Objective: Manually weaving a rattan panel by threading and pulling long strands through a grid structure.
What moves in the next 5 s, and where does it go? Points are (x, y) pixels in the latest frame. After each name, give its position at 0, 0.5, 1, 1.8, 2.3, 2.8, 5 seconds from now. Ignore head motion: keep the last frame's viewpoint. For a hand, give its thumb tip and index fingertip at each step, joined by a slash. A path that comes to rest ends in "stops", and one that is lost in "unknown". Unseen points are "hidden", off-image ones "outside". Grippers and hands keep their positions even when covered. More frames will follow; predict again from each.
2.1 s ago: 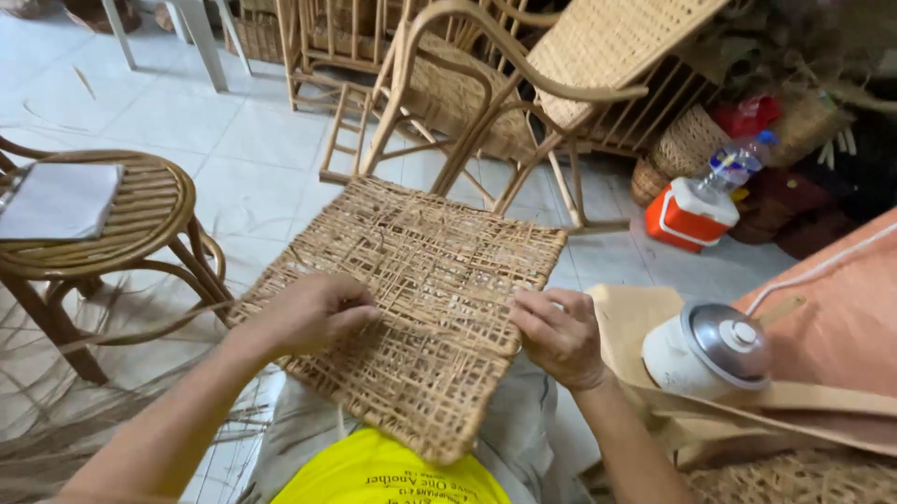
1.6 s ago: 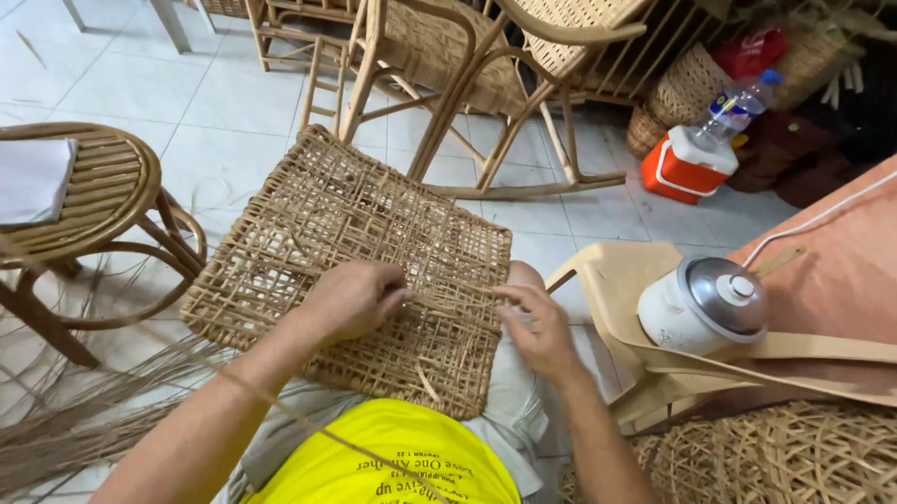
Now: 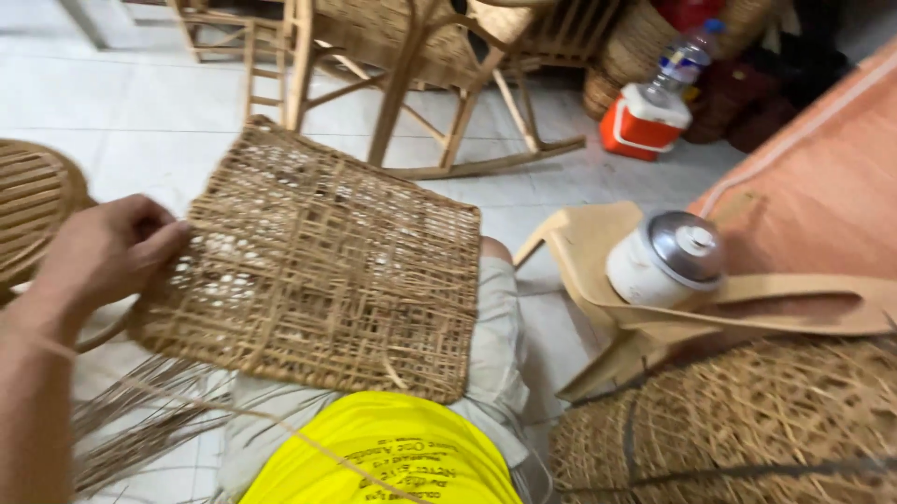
red-handled scissors: hidden hidden (608, 338) (251, 362) (376, 416) (455, 435) hidden
long thin rattan strand: (196, 403) (89, 383) outside outside hidden hidden hidden
left hand: (191, 229)/(179, 239) (187, 222)/(175, 228) (186, 242)/(173, 244) (207, 314)/(194, 312) (159, 429)/(157, 379) outside/(340, 475) (287, 398)/(290, 377)

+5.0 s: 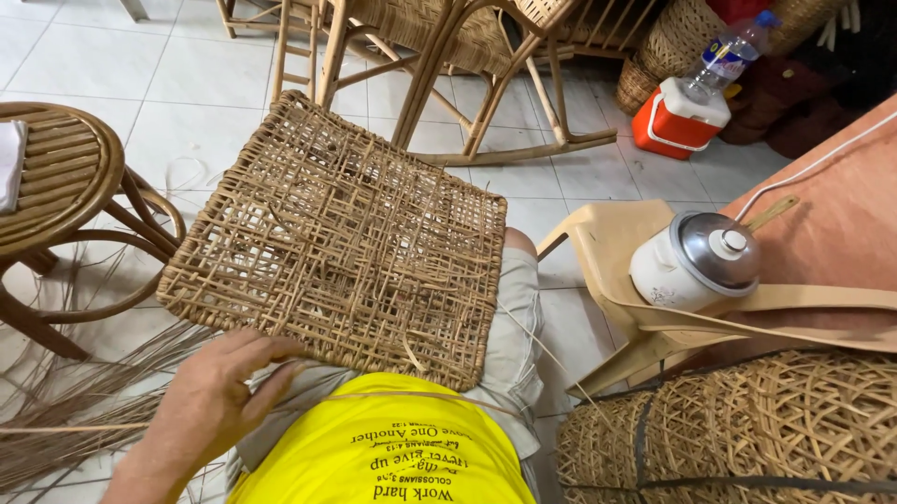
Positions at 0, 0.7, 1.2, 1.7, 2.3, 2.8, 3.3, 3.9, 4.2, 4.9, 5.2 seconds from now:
square woven rattan panel: (348, 241) (355, 243) (364, 233) (373, 186) (366, 235) (342, 242) (336, 239) (344, 242) (345, 243) (350, 143) (396, 65)
long thin rattan strand: hidden hidden hidden (474, 302) (357, 283) (217, 260) (212, 256) (325, 442) stops
left hand: (302, 374)/(306, 354) (249, 285)/(174, 232) (226, 214)/(178, 169) (432, 403)/(482, 373) (353, 286)/(363, 279) (306, 291)/(322, 304) (295, 288)/(311, 300) (187, 336)/(182, 287) (237, 389)/(250, 326) (167, 90)/(145, 72) outside

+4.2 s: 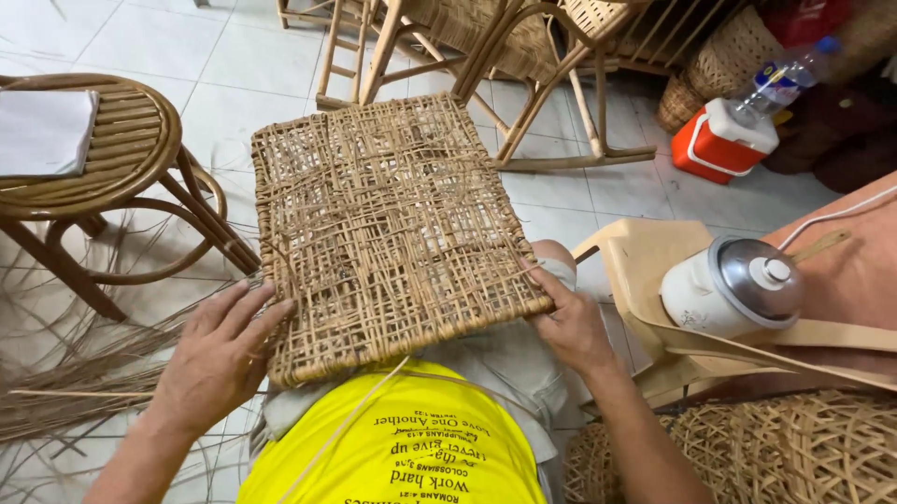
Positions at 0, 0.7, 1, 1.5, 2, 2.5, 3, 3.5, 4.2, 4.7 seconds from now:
square woven rattan panel: (392, 231) (412, 134) (468, 64) (422, 177) (418, 189) (405, 214) (415, 217) (416, 222) (403, 126) (348, 262)
long thin rattan strand: (350, 420) (350, 420) (350, 420) (350, 420) (350, 420) outside outside (497, 30) outside outside
left hand: (272, 361)/(291, 302) (253, 69)/(237, 50) outside outside outside outside outside outside (159, 150)/(188, 147) (206, 284)/(227, 253)
right hand: (534, 315)/(524, 262) (547, 200)/(556, 202) (615, 172)/(612, 171) (649, 212)/(640, 221) (544, 161)/(579, 66) (543, 164)/(571, 84) (542, 175)/(561, 113) (547, 186)/(554, 63) (565, 138)/outside (411, 330)/(368, 354)

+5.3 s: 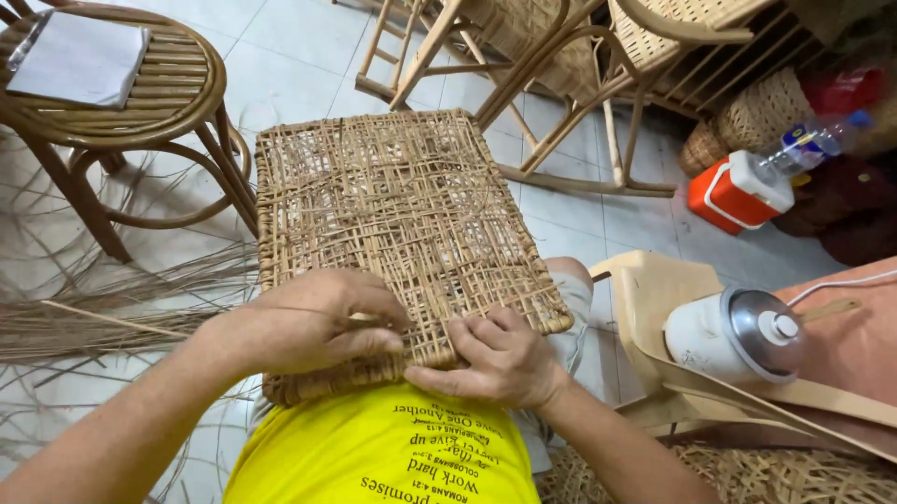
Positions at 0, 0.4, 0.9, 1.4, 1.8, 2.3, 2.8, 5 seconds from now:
square woven rattan panel: (392, 245) (394, 238) (381, 215) (379, 214) (375, 213) (367, 213) (373, 213) (375, 212)
long thin rattan strand: (336, 316) (367, 286) (349, 271) (349, 270) (337, 262) (320, 191) (315, 163) hidden
left hand: (404, 344)/(402, 330) (413, 330)/(390, 322) (407, 299)/(381, 292) (405, 299)/(381, 293) (409, 296)/(385, 291) (392, 273)/(378, 269) (393, 277)/(378, 273) (217, 73)/(224, 89)
right hand: (435, 373)/(410, 372) (451, 359)/(426, 355) (448, 318)/(444, 305) (427, 342)/(416, 314) (411, 340)/(409, 313) (415, 345)/(418, 343) (455, 354)/(454, 347) (412, 340)/(434, 355)

